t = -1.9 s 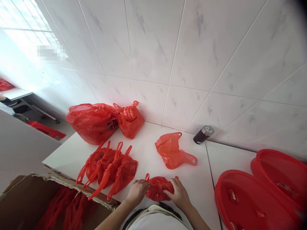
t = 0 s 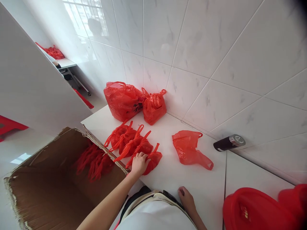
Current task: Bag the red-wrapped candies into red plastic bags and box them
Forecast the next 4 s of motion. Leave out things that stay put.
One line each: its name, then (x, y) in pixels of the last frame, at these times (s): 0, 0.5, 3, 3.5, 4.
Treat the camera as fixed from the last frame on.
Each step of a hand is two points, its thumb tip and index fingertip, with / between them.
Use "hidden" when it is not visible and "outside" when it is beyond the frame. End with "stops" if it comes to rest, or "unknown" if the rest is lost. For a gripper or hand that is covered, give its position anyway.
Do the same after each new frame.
small red candy bag: (151, 162) (145, 159) hidden hidden hidden

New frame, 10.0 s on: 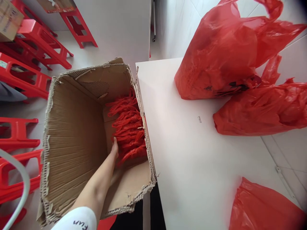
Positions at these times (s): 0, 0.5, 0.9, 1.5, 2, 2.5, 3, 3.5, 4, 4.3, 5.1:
thin red plastic bag: (261, 210) (261, 210) (261, 210) (261, 210) (263, 225) (228, 215) (235, 214) (236, 219) outside hidden outside

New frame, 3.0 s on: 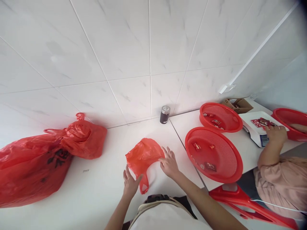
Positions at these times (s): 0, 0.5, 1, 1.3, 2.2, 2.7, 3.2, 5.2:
thin red plastic bag: (144, 157) (140, 164) (148, 162) (147, 155) (166, 165) (171, 174) (170, 174) (165, 170)
first handful of red-wrapped candies: (197, 147) (197, 147) (197, 147) (197, 147) (197, 147) (197, 147) (194, 145) (168, 165)
second handful of red-wrapped candies: (211, 167) (211, 167) (211, 167) (211, 167) (211, 167) (211, 167) (211, 167) (187, 138)
left hand: (140, 172)/(128, 165) (139, 165)/(135, 160) (120, 172)/(130, 164) (113, 154)/(110, 142) (153, 166)/(147, 154) (160, 166)/(149, 153) (158, 165)/(148, 153) (155, 169)/(146, 157)
right hand: (161, 162)/(158, 161) (148, 173)/(144, 174) (179, 150)/(174, 146) (195, 144)/(191, 136) (203, 152)/(204, 146) unknown

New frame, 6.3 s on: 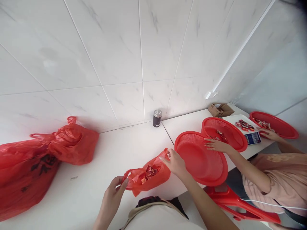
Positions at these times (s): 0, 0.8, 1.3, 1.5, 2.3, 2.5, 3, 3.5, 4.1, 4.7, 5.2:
thin red plastic bag: (149, 175) (142, 178) (141, 189) (142, 181) (140, 177) (146, 171) (141, 178) (146, 190) (140, 178) (141, 191) (140, 191)
left hand: (130, 179)/(129, 185) (145, 185)/(147, 173) (138, 174)/(144, 180) (139, 185)/(145, 191) (132, 182)/(138, 171) (129, 186)/(135, 180) (130, 174)/(140, 171) (138, 177)/(139, 187) (137, 184)/(140, 184) (130, 183)/(134, 180) (127, 191)/(133, 185)
right hand: (164, 157)/(167, 156) (141, 186)/(140, 186) (149, 192)/(146, 192) (145, 183)/(137, 181) (153, 161)/(151, 167) (162, 150)/(162, 155) (146, 165)/(148, 170) (136, 175)/(134, 172) (146, 176)/(139, 175) (132, 179)/(130, 180) (138, 183)/(134, 185)

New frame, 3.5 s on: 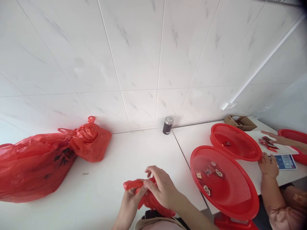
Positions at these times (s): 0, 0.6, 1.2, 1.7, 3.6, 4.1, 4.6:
thin red plastic bag: (153, 199) (147, 185) (147, 200) (146, 199) (41, 221) stops
medium stuffed red plastic bag: (92, 142) (92, 142) (92, 142) (92, 142) (92, 142) (98, 137) (141, 151)
left hand: (149, 183)/(148, 194) (147, 191)/(150, 192) (140, 189)/(144, 186) (137, 196)/(143, 191) (73, 171)/(67, 169) (103, 148)/(96, 147) (136, 167)/(138, 162)
right hand: (147, 181)/(145, 178) (156, 184)/(149, 181) (143, 184)/(140, 185) (148, 190)/(143, 192) (162, 191)/(162, 193) unknown

